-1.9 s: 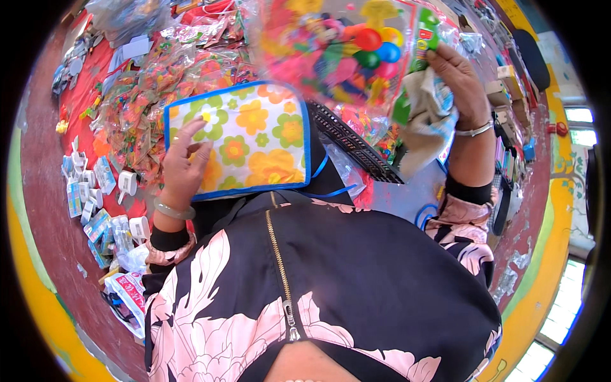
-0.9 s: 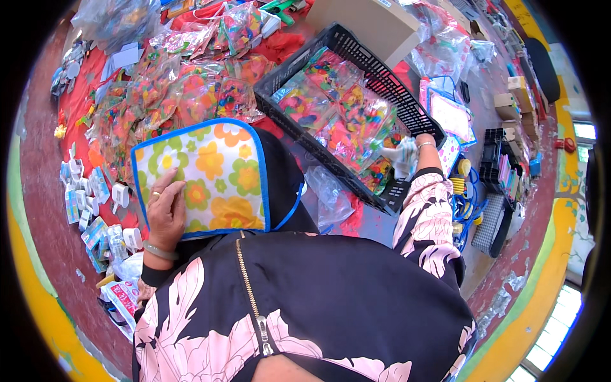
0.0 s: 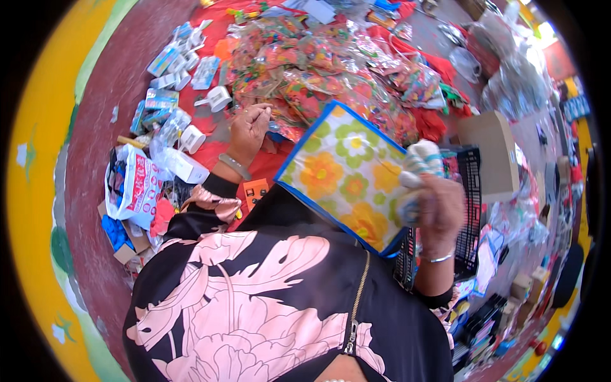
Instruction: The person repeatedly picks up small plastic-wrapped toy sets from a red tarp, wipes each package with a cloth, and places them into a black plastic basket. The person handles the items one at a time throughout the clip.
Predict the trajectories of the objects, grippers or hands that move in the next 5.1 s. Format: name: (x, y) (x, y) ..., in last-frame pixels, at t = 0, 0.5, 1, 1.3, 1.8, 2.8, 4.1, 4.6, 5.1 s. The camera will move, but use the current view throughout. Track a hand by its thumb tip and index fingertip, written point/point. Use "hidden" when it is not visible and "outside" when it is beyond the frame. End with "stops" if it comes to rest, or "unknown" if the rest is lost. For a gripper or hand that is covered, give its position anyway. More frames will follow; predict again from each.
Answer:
white cloth with blue stripes: (418, 177) (392, 160) (403, 163) (404, 165) (397, 158) (431, 260) (436, 264) (430, 265) (421, 252)
clear packet of colorful balloons: (313, 95) (313, 95) (319, 91) (316, 84) (290, 62) (413, 171) (394, 192) (390, 195) (387, 186)
left hand: (269, 113)/(272, 115) (296, 114)/(299, 118) (321, 96)/(320, 97) (311, 88)/(308, 86) (264, 62)/(273, 48) (321, 123)/(317, 122) (328, 140)/(345, 120) (355, 153)/(370, 139) (327, 124)/(339, 128)
right hand: (422, 190)/(425, 177) (384, 192)/(383, 178) (390, 198)/(392, 184) (393, 200)/(395, 185) (397, 191)/(389, 180) (441, 208)/(439, 195) (445, 213)/(438, 197) (441, 212)/(437, 202) (438, 204)/(434, 192)

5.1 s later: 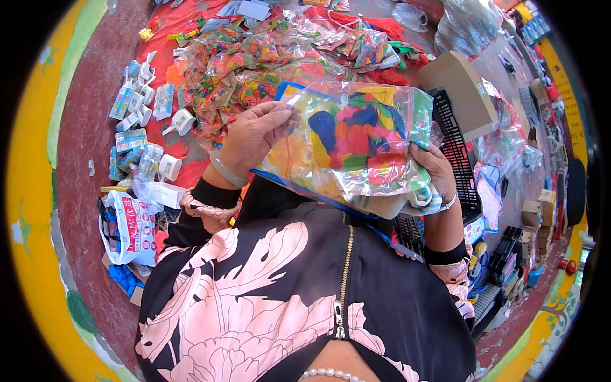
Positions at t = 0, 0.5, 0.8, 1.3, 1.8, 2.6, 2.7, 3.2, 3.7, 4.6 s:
white cloth with blue stripes: (412, 199) (456, 156) (302, 128) (359, 121) (428, 174) (406, 186) (404, 167) (441, 172) (365, 111) (380, 123)
clear packet of colorful balloons: (351, 141) (335, 148) (348, 141) (327, 144) (334, 150) (341, 146) (346, 141) (349, 113) (328, 144) (323, 137)
left hand: (280, 105)/(293, 106) (280, 109)/(283, 117) (279, 108)/(284, 114) (280, 110)/(283, 120) (279, 115)/(280, 105) (273, 154)/(299, 145) (280, 148)/(300, 135) (261, 95)/(273, 105) (280, 115)/(286, 122) (272, 115)/(278, 120)
right hand: (413, 147)/(406, 137) (494, 115)/(479, 101) (290, 154)/(293, 123) (354, 141)/(351, 118) (436, 170)/(436, 161) (414, 172)/(406, 159) (418, 154)/(412, 142) (466, 108)/(457, 113) (385, 84)/(381, 74) (381, 156)/(383, 137)

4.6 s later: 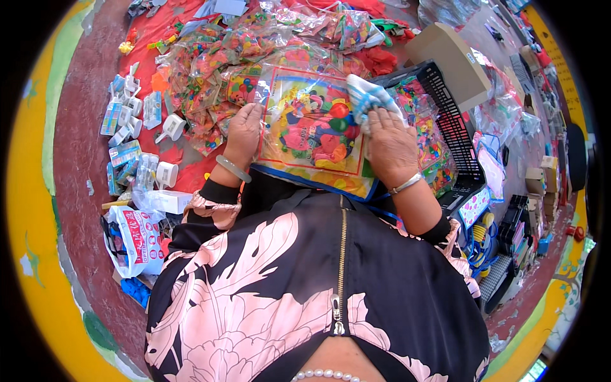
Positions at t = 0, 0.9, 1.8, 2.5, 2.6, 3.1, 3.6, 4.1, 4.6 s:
white cloth with blue stripes: (370, 100) (432, 126) (453, 163) (443, 174) (450, 131) (347, 99) (349, 96) (351, 93) (341, 97)
clear packet of colorful balloons: (315, 122) (381, 127) (449, 149) (420, 131) hidden hidden hidden hidden hidden
clear packet of colorful balloons: hidden hidden hidden hidden hidden (237, 87) (250, 95) (251, 93) (215, 48)
left hand: (260, 106)/(266, 111) (390, 97)/(400, 85) (314, 112)/(306, 115) (318, 115)/(310, 118) (324, 119)/(314, 120) (222, 99)/(230, 100) (238, 102)/(230, 101) (249, 96)/(243, 99) (198, 49)/(196, 50)
right hand: (376, 133)/(376, 114) (445, 99)/(446, 90) (471, 151)/(469, 146) (462, 158)/(459, 157) (467, 122)/(466, 116) (364, 122)/(359, 110) (367, 120)/(362, 106) (367, 119)/(364, 104) (365, 122)/(353, 115)

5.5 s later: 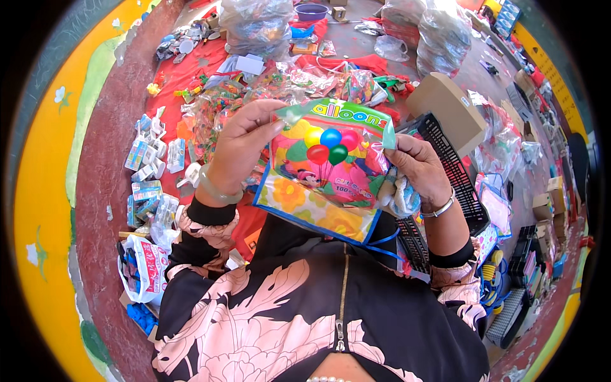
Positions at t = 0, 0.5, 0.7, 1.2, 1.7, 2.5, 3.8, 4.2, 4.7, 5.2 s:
white cloth with blue stripes: (399, 194) (401, 201) (399, 217) (366, 218) (347, 212) (375, 227) (312, 165) (376, 163) (416, 208) (394, 139)
clear packet of colorful balloons: (331, 153) (331, 154) (335, 147) (323, 131) (324, 114) (326, 177) (342, 173) (330, 177) (328, 181) (324, 184)
left hand: (278, 125)/(285, 103) (278, 103)/(289, 107) (264, 83)/(279, 83) (264, 73)/(294, 69) (246, 91)/(270, 82) (274, 176)/(273, 169) (307, 209)/(297, 160) (307, 209)/(295, 161) (276, 207)/(292, 198) (274, 207)/(292, 200)
right hand: (388, 149)/(377, 144) (396, 158)/(377, 160) (407, 206)/(372, 182) (361, 179)/(347, 171) (361, 164)/(351, 171) (371, 196)/(367, 197) (317, 198)/(313, 174) (372, 179)/(376, 166) (421, 204)/(413, 182) (373, 171)/(351, 169)

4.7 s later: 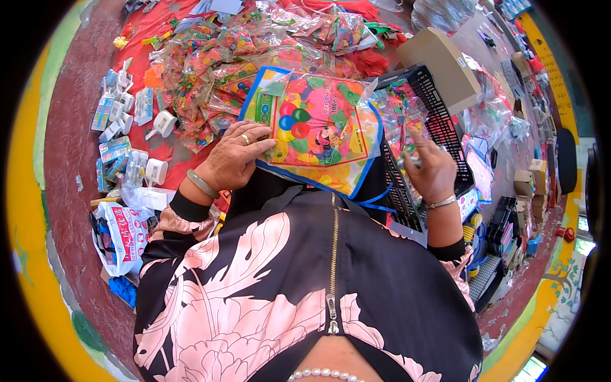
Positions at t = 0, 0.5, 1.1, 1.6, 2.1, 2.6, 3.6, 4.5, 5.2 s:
white cloth with blue stripes: (412, 160) (395, 82) (396, 123) (394, 155) (277, 112) (331, 101) (382, 160) (465, 162) (433, 201)
clear packet of colorful balloons: (315, 122) (310, 126) (324, 109) (326, 118) (337, 119) (316, 121) (307, 116) (456, 127) (420, 159)
left hand: (253, 153)/(273, 141) (252, 153)/(272, 144) (255, 138)/(257, 130) (260, 80)/(255, 78) (264, 88)/(264, 87) (265, 91)/(265, 90) (263, 122)/(262, 121) (352, 92)/(350, 100) (310, 97)/(312, 104)
right hand: (418, 157)/(412, 132) (368, 115)/(343, 110) (409, 91)/(398, 75) (390, 114)/(391, 125) (293, 130)/(287, 106) (342, 118)/(336, 98) (376, 125)/(378, 128) (468, 136)/(465, 139) (442, 191)/(442, 197)

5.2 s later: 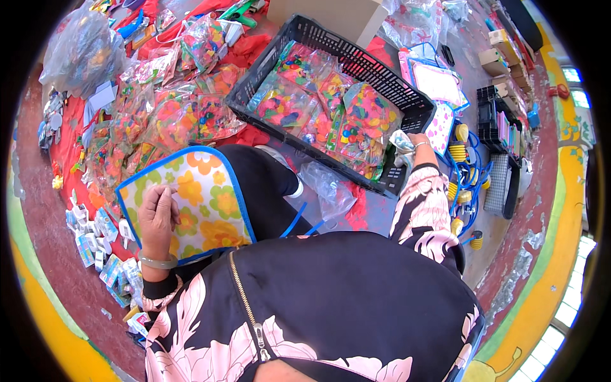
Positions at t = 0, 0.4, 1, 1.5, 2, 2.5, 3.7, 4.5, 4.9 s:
white cloth with blue stripes: (402, 146) (362, 99) (197, 177) (207, 167) (215, 163) (201, 174) (235, 193) (270, 169) (141, 231)
clear packet of colorful balloons: hidden hidden (170, 128) (170, 128) (175, 122) (132, 138) (77, 283) (172, 240) (189, 213)
left hand: (164, 190)/(173, 191) (116, 208)/(130, 216) (148, 220)/(151, 219) (171, 144)/(170, 143) (189, 128)/(184, 136) (124, 126)/(120, 122) (34, 248)/(30, 217) (144, 222)/(147, 214) (151, 210)/(157, 202)
right hand: (406, 131)/(410, 136) (368, 75)/(357, 76) (216, 189)/(200, 183) (224, 185)/(213, 175) (232, 188)/(220, 175) (224, 189)/(204, 177) (236, 184)/(234, 192) (261, 148)/(248, 157) (160, 228)/(135, 221)

